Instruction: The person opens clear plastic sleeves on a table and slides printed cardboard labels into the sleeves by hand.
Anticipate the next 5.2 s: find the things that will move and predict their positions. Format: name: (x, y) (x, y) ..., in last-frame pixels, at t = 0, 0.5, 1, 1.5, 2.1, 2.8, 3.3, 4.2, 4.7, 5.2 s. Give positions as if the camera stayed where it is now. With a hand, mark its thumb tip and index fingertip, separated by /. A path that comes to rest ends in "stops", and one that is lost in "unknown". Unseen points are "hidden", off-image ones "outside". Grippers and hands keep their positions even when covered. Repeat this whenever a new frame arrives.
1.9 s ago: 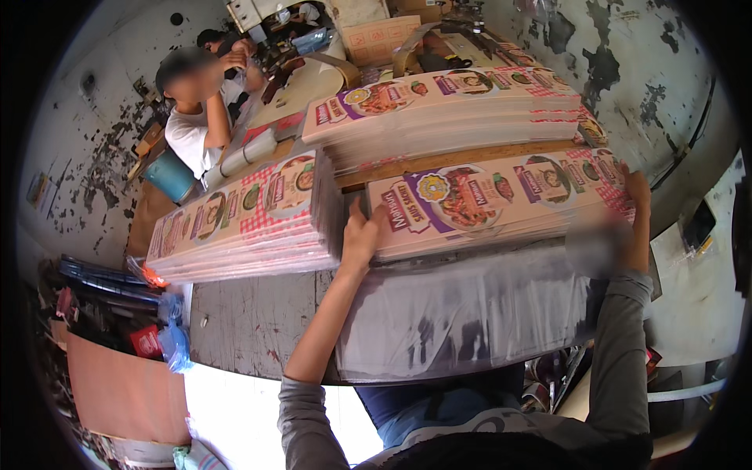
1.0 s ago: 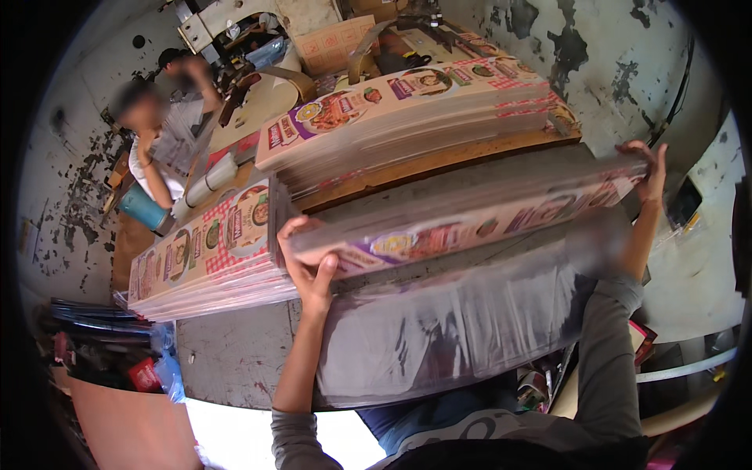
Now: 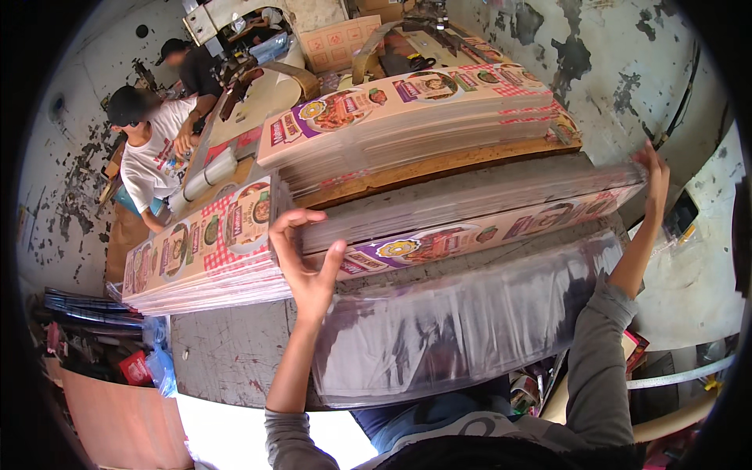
bundle of sleeved printed labels: (482, 220) (470, 226) (457, 217) (457, 210) (461, 211) (452, 213) (452, 218) (452, 222) (466, 227) (472, 223)
left hand: (342, 239)/(301, 211) (318, 237)/(316, 205) (317, 233)/(315, 201) (321, 237)/(314, 201) (321, 240)/(307, 193) (322, 252)/(314, 193) (321, 230)/(307, 194) (318, 243)/(309, 195) (299, 248)/(315, 205) (328, 237)/(315, 215)
right hand: (648, 146)/(640, 148) (450, 246)/(433, 193) (474, 269)/(479, 259) (480, 259)/(501, 244) (473, 260)/(485, 209) (475, 288)/(494, 256) (475, 294)/(464, 222) (477, 302)/(475, 238) (452, 242)/(469, 187) (635, 184)/(633, 154)

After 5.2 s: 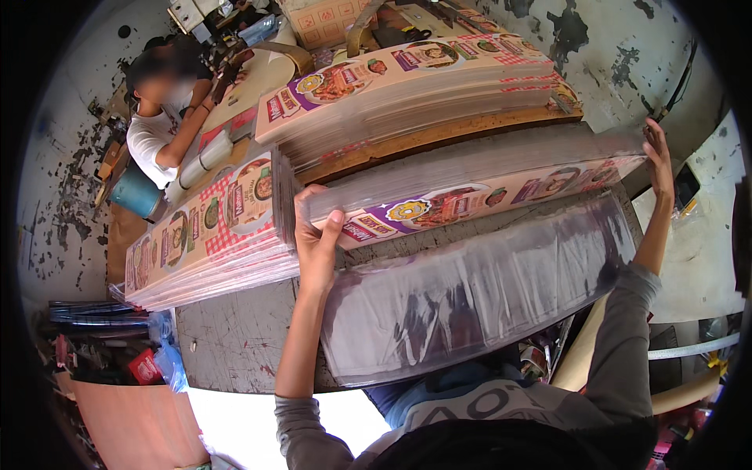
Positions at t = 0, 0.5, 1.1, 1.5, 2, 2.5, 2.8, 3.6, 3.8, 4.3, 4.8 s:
bundle of sleeved printed labels: (484, 188) (481, 186) (483, 189) (478, 142) (221, 189) (191, 208) (197, 206) (193, 211) stops
left hand: (337, 208)/(321, 187) (367, 224)/(357, 207) (363, 235)/(346, 224) (309, 232)/(274, 194) (103, 254)/(114, 245) (117, 266)/(123, 260) (126, 272)/(133, 270) (228, 319)/(209, 283) (287, 361)/(280, 321) (315, 351)/(316, 324) (271, 380)/(274, 366)
right hand: (639, 155)/(636, 126) (623, 163)/(624, 153) (614, 177)/(619, 166) (624, 154)/(621, 142) (415, 104)/(415, 105) (257, 146)/(266, 154) (262, 167)/(284, 186) (445, 231)/(461, 226) (603, 182)/(586, 184) (621, 211)/(619, 208) (582, 220)/(592, 194)

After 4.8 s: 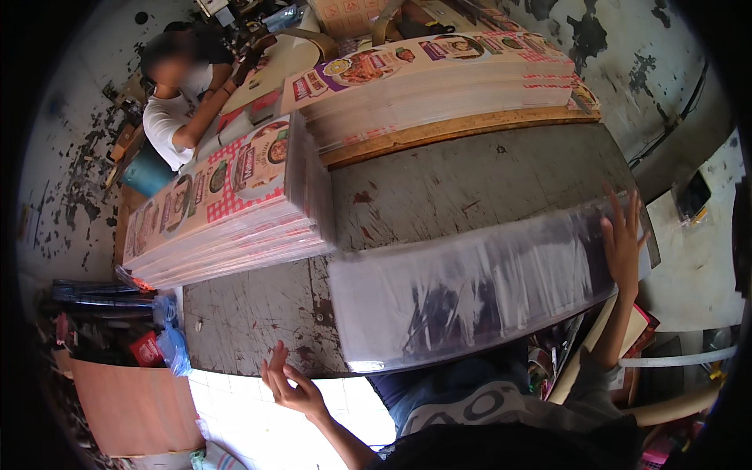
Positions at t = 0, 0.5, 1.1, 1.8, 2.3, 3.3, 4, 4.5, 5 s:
left hand: (278, 363)/(282, 349) (294, 319)/(271, 306) (257, 333)/(218, 379) unknown
right hand: (600, 218)/(610, 194) (605, 225)/(621, 210) (606, 224)/(622, 210) (511, 324)/(518, 267) (528, 368)/(505, 319) (493, 269)/(498, 225) (485, 68)/(491, 46) (481, 67)/(496, 49) (473, 72)/(489, 51)

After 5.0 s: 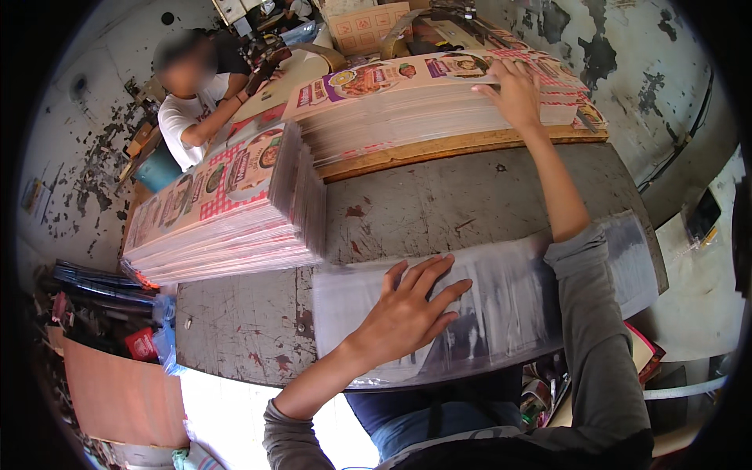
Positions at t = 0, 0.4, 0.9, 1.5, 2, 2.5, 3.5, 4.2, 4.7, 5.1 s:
printed cardboard label: (429, 68) (433, 68) (435, 59) (432, 72) (447, 69) (474, 103) (477, 126) stops
left hand: (451, 315)/(466, 285) (434, 298)/(438, 269) (436, 297)/(440, 279) (436, 298)/(439, 282) (428, 289)/(431, 273) (422, 282)/(423, 269) (424, 290)/(427, 272) (424, 292)/(421, 264) (429, 296)/(428, 267) (430, 299)/(433, 272)
right hand: (476, 90)/(492, 68) (480, 89)/(484, 59) (483, 91)/(485, 55) (483, 93)/(490, 65) (516, 84)/(497, 58) (539, 125)/(523, 92) (574, 114)/(587, 99) (611, 122)/(599, 127) (620, 118)/(604, 117) (629, 123)/(614, 116)

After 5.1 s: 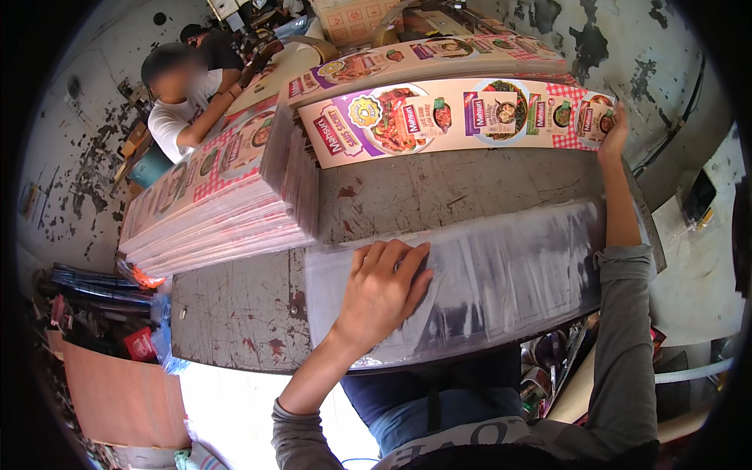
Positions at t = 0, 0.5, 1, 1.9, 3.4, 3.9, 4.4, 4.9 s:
printed cardboard label: (464, 115) (463, 116) (464, 113) (456, 128) (462, 141) (460, 142) (461, 144) (468, 154)
right hand: (618, 104)/(603, 99) (612, 102)/(605, 101) (600, 104)/(596, 105) (496, 71)/(526, 29) (485, 142)/(486, 112) (498, 113)/(503, 92) (494, 133)/(503, 111) (489, 137)/(504, 116)

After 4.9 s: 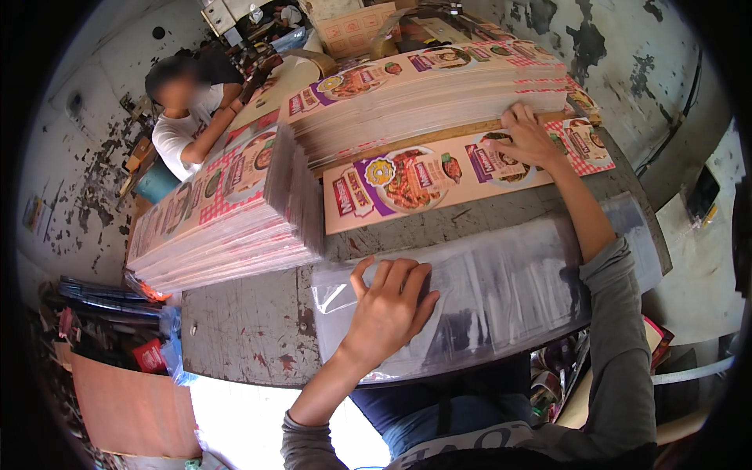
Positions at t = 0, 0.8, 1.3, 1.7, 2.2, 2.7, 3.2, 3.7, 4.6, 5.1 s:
printed cardboard label: (470, 166) (472, 181) (472, 181) (472, 183) (473, 182) (474, 182) (480, 186) (487, 192) (411, 155) (223, 217)
clear plastic sleeve: (491, 296) (491, 296) (491, 296) (491, 296) (491, 296) (491, 296) (485, 297) (471, 301) (481, 301) (484, 304)
right hand: (491, 148)/(505, 125) (479, 145)/(482, 111) (470, 160)/(475, 134) (462, 163)/(472, 139) (460, 165)/(471, 141) (461, 162)/(477, 139) (464, 162)/(484, 145) (495, 167)/(505, 149) (453, 124)/(444, 99) (222, 192)/(225, 163)

